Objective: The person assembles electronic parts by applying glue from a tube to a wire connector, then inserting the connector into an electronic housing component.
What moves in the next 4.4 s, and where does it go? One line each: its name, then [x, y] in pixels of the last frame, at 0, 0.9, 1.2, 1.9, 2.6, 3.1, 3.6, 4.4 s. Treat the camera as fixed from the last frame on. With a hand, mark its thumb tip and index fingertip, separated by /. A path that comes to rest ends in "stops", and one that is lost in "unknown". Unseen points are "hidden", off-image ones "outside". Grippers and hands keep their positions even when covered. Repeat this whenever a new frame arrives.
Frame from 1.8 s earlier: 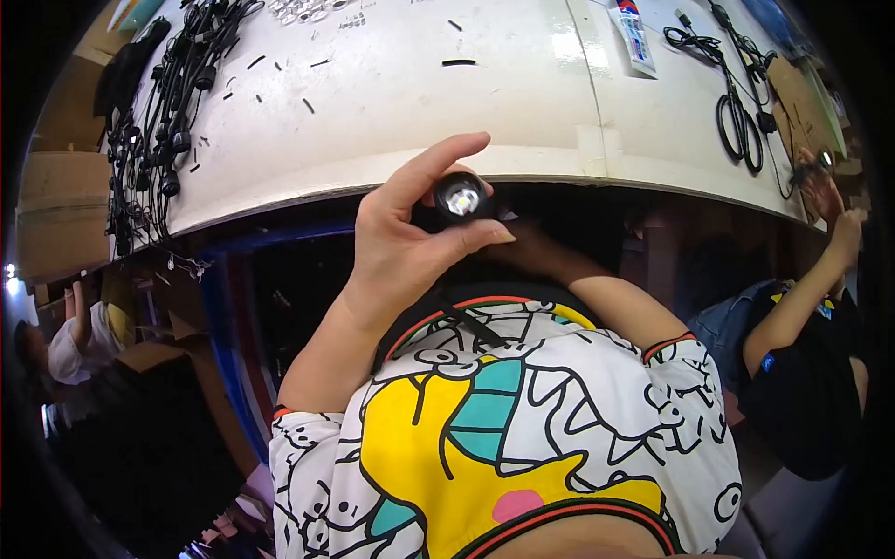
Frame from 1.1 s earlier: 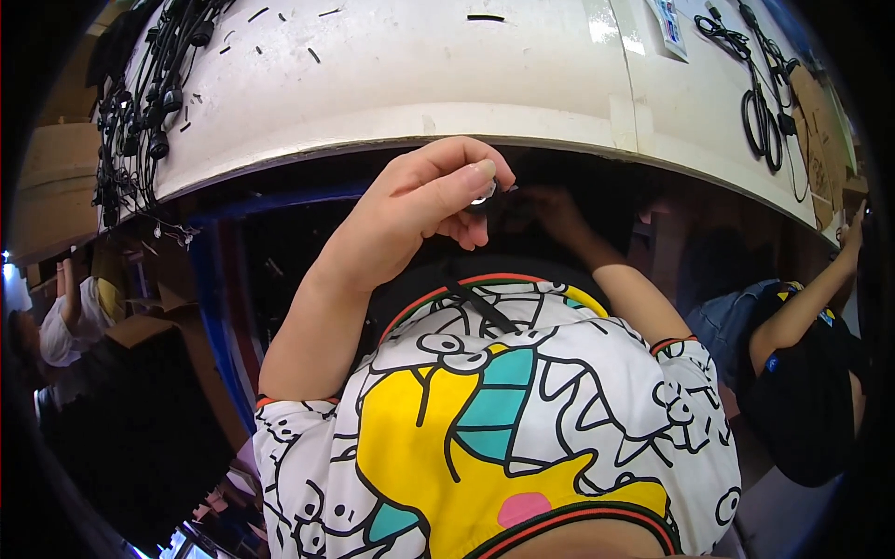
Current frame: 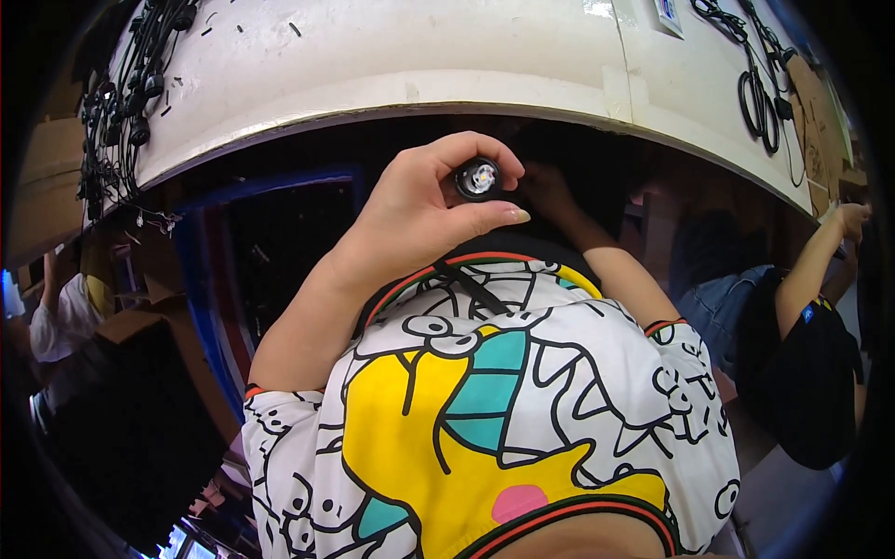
black gooseneck lamp with round housing: [480, 177] [485, 182] [517, 186] [544, 183] [483, 162] [414, 147] [341, 96] [406, 105]
left hand: [509, 222]/[514, 174] [489, 183]/[513, 173] [529, 222]/[547, 175] [531, 218]/[552, 170] [474, 202]/[493, 174] [412, 178]/[439, 148] [349, 132]/[364, 86] [434, 141]/[444, 83]
right hand: [514, 184]/[505, 175] [508, 198]/[493, 188] [500, 196]/[490, 185] [575, 197]/[549, 141] [552, 175]/[514, 162] outside outside [492, 90]/[442, 92]

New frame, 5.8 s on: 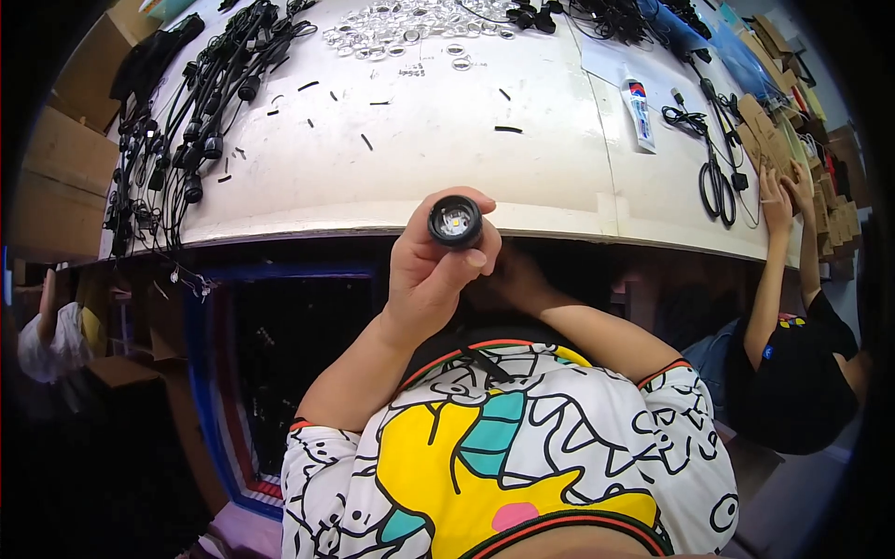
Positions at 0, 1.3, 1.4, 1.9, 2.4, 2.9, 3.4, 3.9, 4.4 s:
black gooseneck lamp with round housing: [454, 221] [434, 220] [441, 213] [481, 234] [461, 237] [473, 235] [476, 242] [501, 236] [529, 255]
clear round lens: [460, 64] [457, 63] [451, 70] [491, 218] [468, 221] [482, 221] [482, 230] [491, 243] hidden
black ring cap: hidden hidden hidden hidden [543, 18] [538, 23] [539, 16] [595, 38] [555, 252]
left hand: [484, 258]/[485, 202] [438, 249]/[459, 215] [448, 237]/[465, 212] [488, 263]/[498, 229] [475, 263]/[480, 231] [481, 264]/[491, 231] [485, 270]/[492, 236] [502, 272]/[509, 247] [530, 283]/[539, 257]
right hand: [476, 276]/[473, 258] [463, 66]/[476, 60] [463, 83]/[469, 75] [510, 237]/[497, 213] [548, 29]/[553, 22] [537, 32]/[548, 21] [540, 29]/[552, 20] [595, 57]/[594, 34] [571, 265]/[558, 230]

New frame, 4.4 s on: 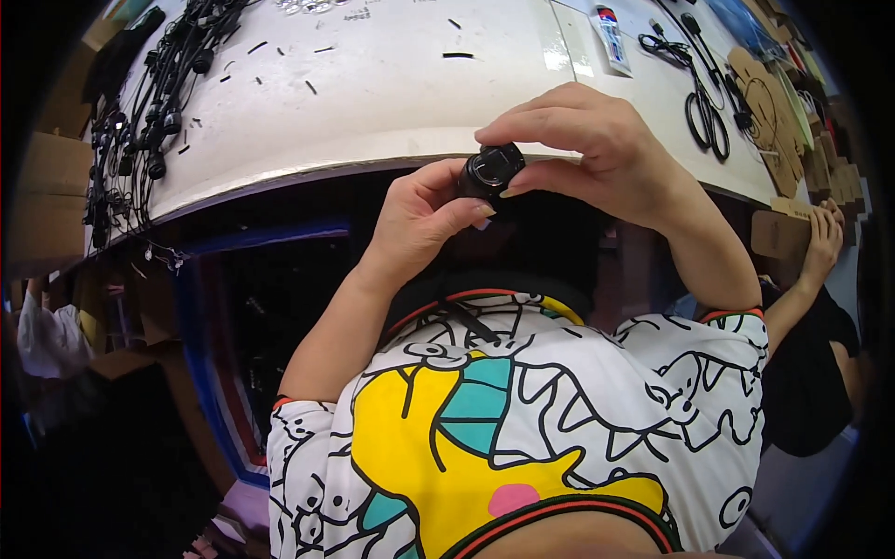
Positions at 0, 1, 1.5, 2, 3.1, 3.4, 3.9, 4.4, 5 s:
black gooseneck lamp with round housing: [481, 177] [492, 191] [489, 183] [411, 99] hidden hidden hidden hidden hidden
black gooseneck lamp with wired LED board: hidden hidden hidden hidden hidden hidden hidden [95, 140] [217, 51]
black ring cap: [499, 162] [512, 178] [513, 168] [404, 83] hidden hidden hidden hidden hidden
left hand: [485, 207]/[493, 179] [498, 217]/[504, 189] [509, 207]/[507, 179] [433, 124]/[449, 107] [272, 98]/[269, 83] [162, 116]/[158, 109] [164, 108]/[161, 106] [94, 156]/[97, 135] [137, 190]/[132, 172]
right hand: [522, 177]/[499, 136] [529, 211]/[524, 162] [526, 194]/[530, 151] [505, 186]/[496, 145] [766, 50]/[764, 43] [733, 89]/[733, 83] [617, 22]/[613, 3] outside [462, 119]/[458, 124]

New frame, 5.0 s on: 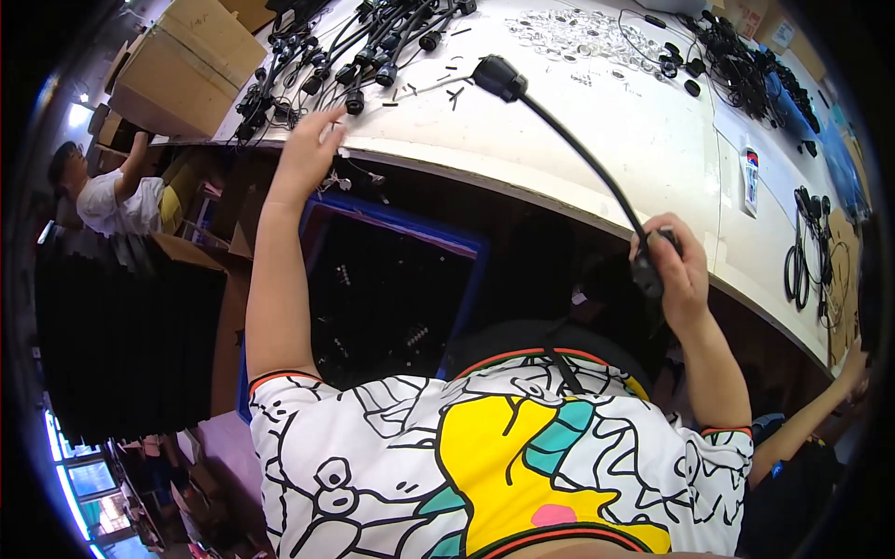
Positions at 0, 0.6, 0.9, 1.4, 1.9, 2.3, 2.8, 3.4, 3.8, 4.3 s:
black gooseneck lamp with wired LED board: [499, 78] [405, 214] [440, 177] [461, 157] [482, 176] [513, 180] [607, 261] [610, 294] [616, 279] [615, 303]
left hand: [341, 127]/[341, 109] [381, 226]/[387, 266] [434, 223]/[483, 207] [437, 156]/[464, 132] [464, 183]/[515, 140] [487, 184]/[527, 144] [603, 285]/[597, 207] [604, 311]/[616, 270] [557, 257]/[564, 270] [559, 276]/[566, 270]
right hand: [646, 240]/[638, 239] [566, 280]/[567, 278] [592, 268]/[589, 268] [630, 309]/[622, 296] [578, 295]/[577, 264] [586, 300]/[580, 288] [623, 280]/[614, 237] [604, 260]/[599, 255] [595, 273]/[600, 264] [599, 278]/[594, 296]

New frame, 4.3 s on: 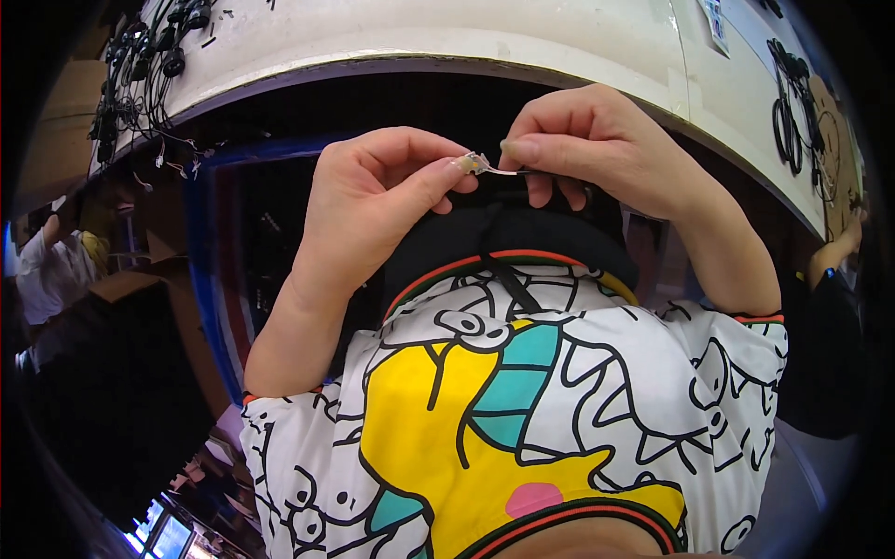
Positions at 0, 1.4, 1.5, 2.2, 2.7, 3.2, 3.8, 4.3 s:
black gooseneck lamp with wired LED board: [557, 182] [529, 167] [538, 142] [586, 137] [575, 158] [548, 156] [491, 157] [474, 97]
left hand: [457, 160]/[467, 148] [478, 154]/[484, 153] [465, 140]/[474, 139] [498, 150]/[496, 151] [503, 126]/[503, 135] [480, 150]/[482, 157] [499, 175]/[494, 126] [517, 102]/[507, 104]
right hand: [519, 149]/[522, 177] [519, 150]/[508, 158] [521, 146]/[511, 131] [550, 145]/[544, 130] [546, 153]/[547, 141] [516, 167]/[512, 151] [561, 173]/[565, 157] [710, 43]/[724, 32]

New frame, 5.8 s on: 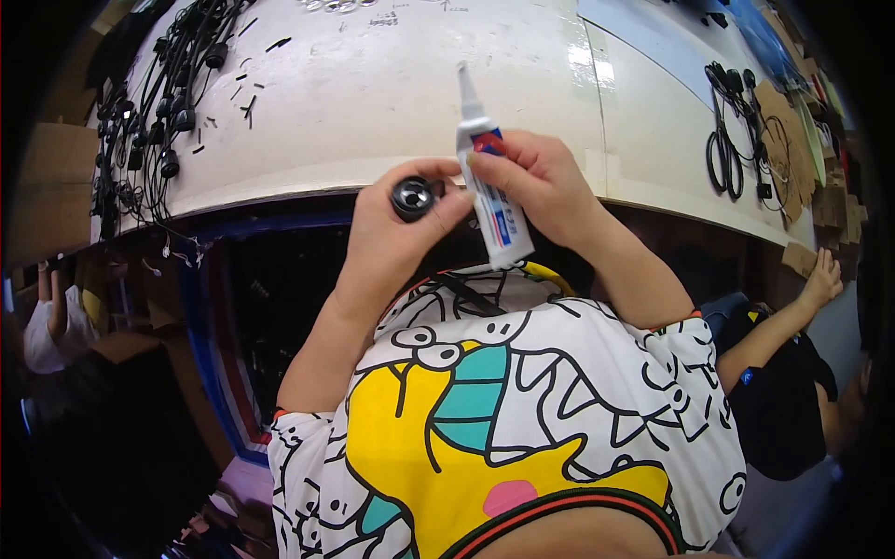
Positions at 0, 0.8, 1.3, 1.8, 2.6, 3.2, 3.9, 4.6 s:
black gooseneck lamp with wired LED board: [411, 197] [412, 209] [424, 204] [432, 197] [423, 192] [441, 202] [449, 202] [451, 187]
white glue tube: [489, 182] [487, 218] [511, 198] [616, 177] [619, 218] [596, 217] [555, 232] [592, 228]
left hand: [467, 200]/[461, 178] [472, 210]/[466, 190] [483, 222]/[460, 163] [473, 228]/[468, 178] [458, 182]/[447, 214] [489, 220]/[469, 215] [484, 219]/[471, 204] [492, 215]/[479, 184]
right hand: [477, 163]/[472, 173] [473, 199]/[487, 199] [503, 160]/[501, 180] [597, 113]/[595, 161] [589, 165]/[595, 214] [559, 171]/[564, 211] [512, 195]/[518, 225] [566, 188]/[558, 228]

